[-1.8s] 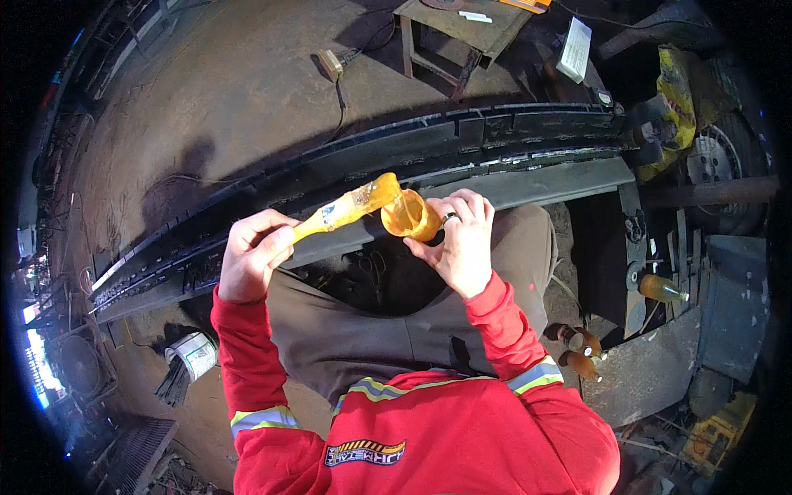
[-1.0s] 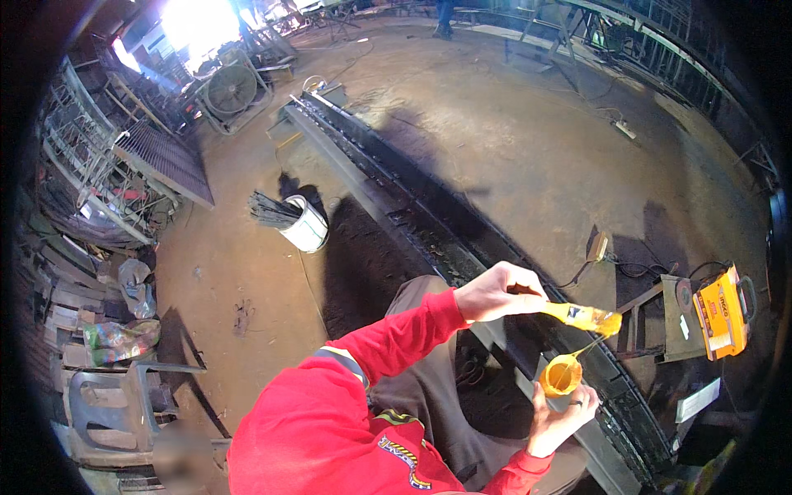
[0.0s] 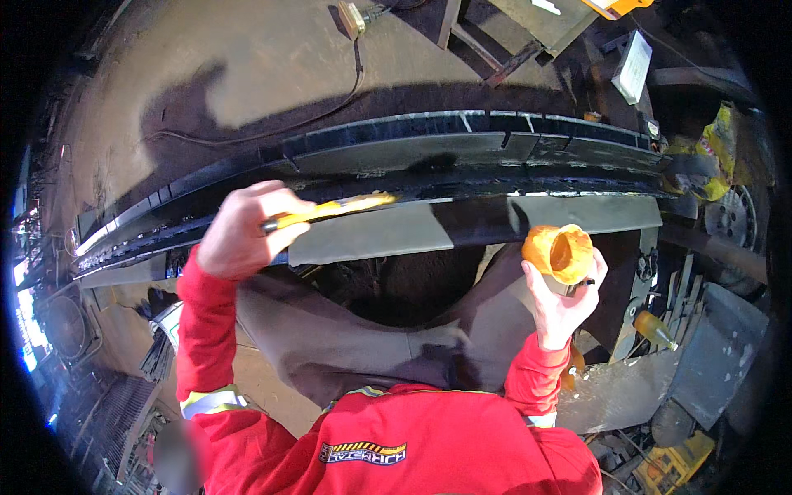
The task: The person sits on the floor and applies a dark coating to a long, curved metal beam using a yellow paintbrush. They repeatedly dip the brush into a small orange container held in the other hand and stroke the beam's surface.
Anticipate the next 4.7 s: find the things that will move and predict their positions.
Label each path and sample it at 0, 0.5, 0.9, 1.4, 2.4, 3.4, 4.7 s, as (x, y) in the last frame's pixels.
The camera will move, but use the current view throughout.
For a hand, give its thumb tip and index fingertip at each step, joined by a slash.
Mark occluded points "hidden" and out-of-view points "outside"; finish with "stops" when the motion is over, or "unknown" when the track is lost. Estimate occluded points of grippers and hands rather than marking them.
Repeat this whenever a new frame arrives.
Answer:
yellow paintbrush: (328, 210) (378, 210) (379, 201) (356, 209) (352, 203) (343, 219) (275, 217)
small orange plastic container: (558, 252) (571, 246) (579, 248) (578, 249) (573, 248) (573, 250) (568, 244)
left hand: (304, 230)/(308, 210) (352, 233)/(352, 219) (348, 217)/(356, 202) (326, 228)/(326, 219) (321, 221)/(329, 210) (306, 241)/(299, 235) (245, 249)/(243, 228)
right hand: (524, 266)/(575, 247) (533, 257)/(587, 234) (539, 257)/(597, 237) (538, 256)/(588, 237) (533, 259)/(584, 239) (541, 259)/(583, 239) (536, 255)/(578, 233)

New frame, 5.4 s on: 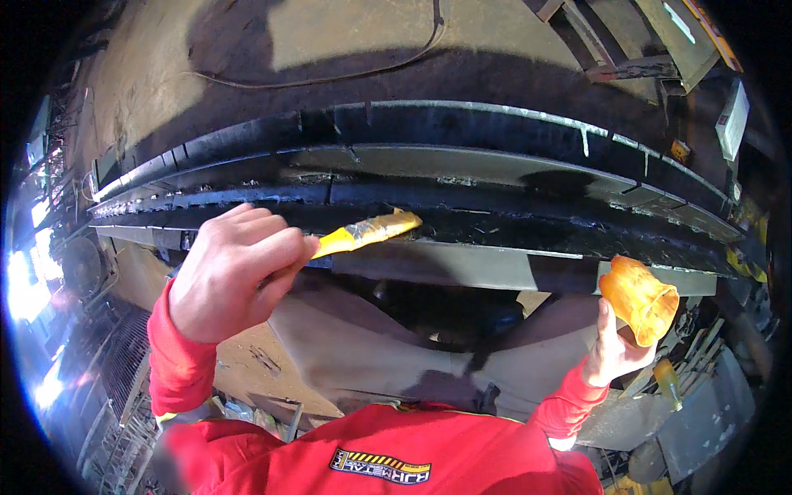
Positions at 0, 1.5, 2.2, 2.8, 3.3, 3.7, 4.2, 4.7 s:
yellow paintbrush: (340, 240) (337, 245) (311, 230) (483, 249) (402, 259) (427, 434) (502, 395) (456, 353)
small orange plastic container: (640, 299) (647, 310) (647, 314) (652, 321) (636, 311) (550, 314) (522, 318) (537, 306)
left hand: (296, 261)/(298, 257) (289, 278)/(303, 267) (260, 262)/(278, 245) (421, 272)/(459, 259) (343, 289)/(364, 280) (353, 456)/(351, 455) (466, 402)/(479, 391) (395, 371)/(403, 351)
right hand: (606, 301)/(649, 292) (611, 307)/(659, 301) (610, 313)/(672, 303) (613, 316)/(671, 308) (593, 314)/(649, 301) (522, 325)/(580, 303) (514, 329)/(568, 317) (520, 319)/(576, 310)

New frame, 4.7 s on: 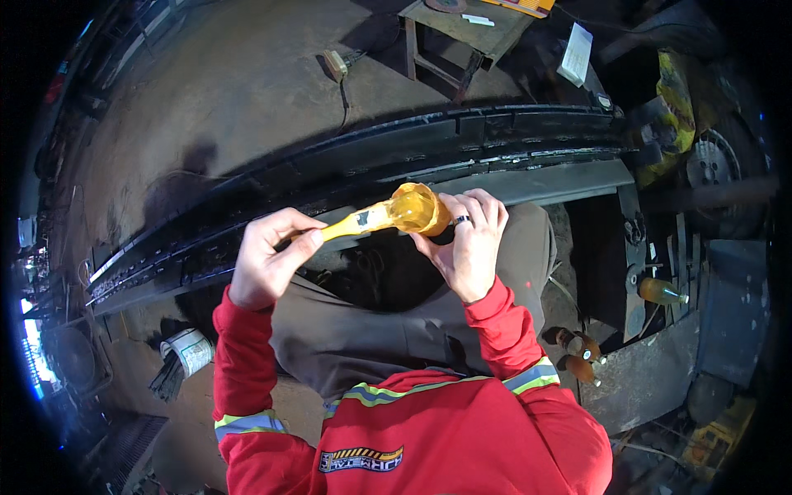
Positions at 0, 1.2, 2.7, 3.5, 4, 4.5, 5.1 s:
yellow paintbrush: (355, 224) (320, 194) (249, 209) (239, 202) (241, 211) (268, 207) (271, 208)
small orange plastic container: (420, 209) (372, 231) (514, 146) stops
left hand: (316, 234)/(323, 234) (273, 224)/(283, 217) (232, 226)/(230, 217) (213, 221)/(210, 211) (219, 230)/(216, 219) (248, 226)/(245, 216) (248, 224)/(244, 216)
right hand: (421, 233)/(443, 194) (385, 259)/(398, 207) (481, 173)/(524, 134) (487, 178)/(532, 140) stops

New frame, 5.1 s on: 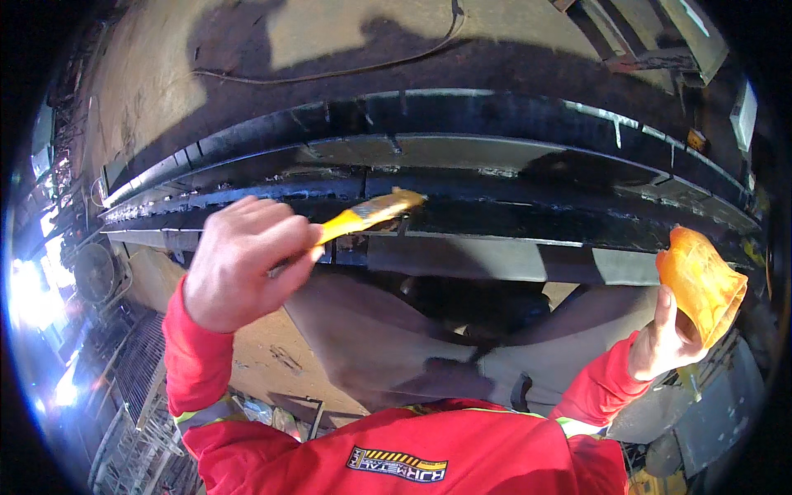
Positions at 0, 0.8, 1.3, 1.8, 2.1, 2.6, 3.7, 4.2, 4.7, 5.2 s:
yellow paintbrush: (345, 223) (320, 193) (351, 201) (308, 221) (329, 209) (355, 225) (377, 260) (418, 247) (425, 229) (358, 257)
small orange plastic container: (702, 283) (694, 278) (696, 282) (695, 280) (694, 277) (690, 276) (688, 261) (683, 252) stops
left hand: (303, 251)/(296, 243) (287, 205)/(279, 190) (306, 212)/(300, 202) (257, 235)/(250, 221) (284, 227)/(273, 216) (304, 249)/(295, 236) (373, 293)/(363, 289) (429, 285)/(415, 284) (418, 270)/(417, 261) (373, 290)/(362, 292)
right hand: (659, 282)/(722, 274) (655, 280)/(707, 268) (654, 281)/(711, 272) (653, 280)/(713, 270) (657, 280)/(712, 268) (646, 280)/(702, 266) (643, 265)/(693, 263) (641, 259)/(689, 257) (642, 254)/(689, 252) (640, 256)/(687, 250)

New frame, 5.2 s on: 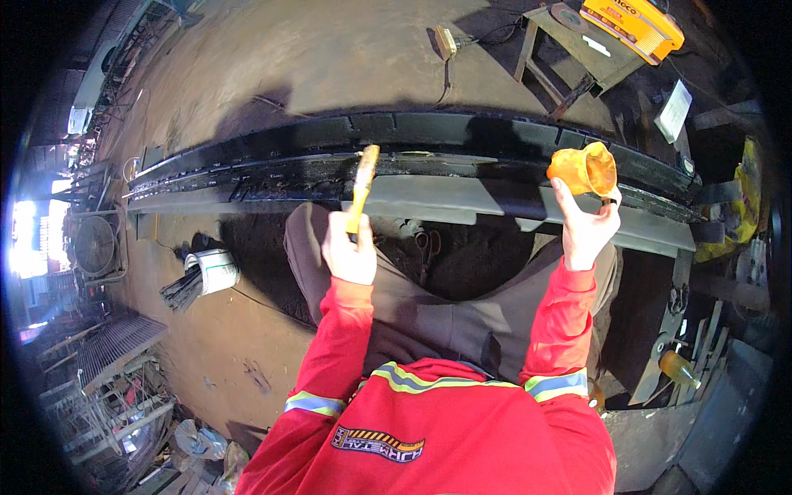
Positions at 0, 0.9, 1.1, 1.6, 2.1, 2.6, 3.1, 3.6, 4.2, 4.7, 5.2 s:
yellow paintbrush: (361, 189) (410, 167) (395, 169) (387, 184) (505, 194) (470, 180) (480, 169) (441, 190) (503, 194) (535, 171) (544, 198)
small orange plastic container: (583, 170) (592, 172) (589, 170) (593, 172) (596, 170) (598, 170) (601, 170) (613, 177) (659, 264) (647, 265) (641, 263)
left hand: (366, 219)/(358, 219) (401, 193)/(396, 184) (385, 188)/(380, 180) (390, 216)/(380, 212) (497, 227)/(489, 221) (458, 213)/(460, 214) (474, 201)/(463, 198) (441, 227)/(433, 211) (494, 227)/(491, 211) (518, 195)/(518, 180) (524, 230)/(524, 216)
right hand: (554, 183)/(592, 173) (561, 183)/(600, 175) (557, 183)/(597, 175) (559, 183)/(603, 175) (569, 181)/(604, 176) (568, 179)/(607, 178) (569, 180)/(609, 180) (582, 185)/(623, 188) (634, 258)/(663, 263) (619, 263)/(651, 269) (616, 265)/(646, 269)

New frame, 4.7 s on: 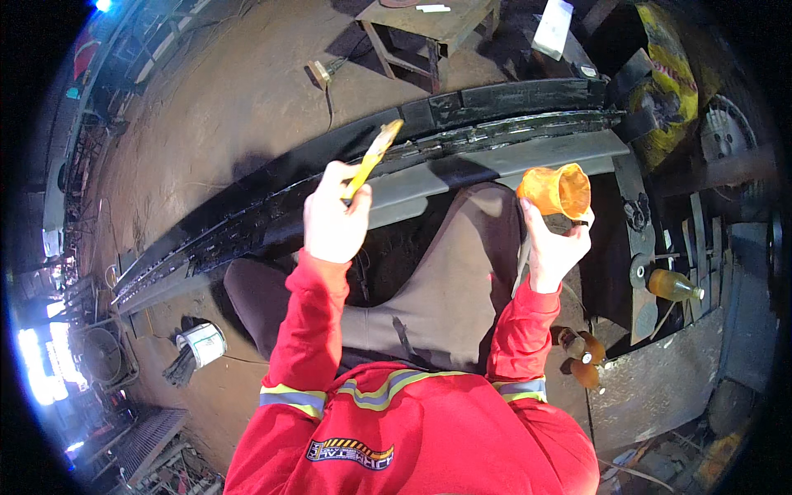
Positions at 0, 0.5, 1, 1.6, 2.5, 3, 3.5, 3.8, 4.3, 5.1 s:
yellow paintbrush: (370, 160) (409, 177) (367, 196) (290, 190) (356, 177) (368, 173) (396, 168) (374, 174) (392, 247) (394, 224)
small orange plastic container: (554, 191) (548, 192) (529, 177) (514, 165) (531, 193) (517, 202) (507, 199) (491, 201) (434, 222) (444, 218)
left hand: (363, 189)/(355, 175) (400, 217)/(394, 203) (367, 232)/(356, 222) (277, 208)/(274, 201) (339, 198)/(337, 187) (349, 198)/(352, 191) (376, 199)/(375, 194) (355, 198)/(353, 188) (350, 253)/(363, 244) (361, 227)/(363, 227)
right hand: (518, 204)/(562, 193) (517, 208)/(559, 196) (500, 199)/(537, 175) (491, 191)/(523, 158) (504, 209)/(532, 189) (487, 219)/(523, 201) (478, 218)/(515, 201) (464, 222)/(504, 207) (439, 240)/(456, 209) (443, 240)/(462, 211)

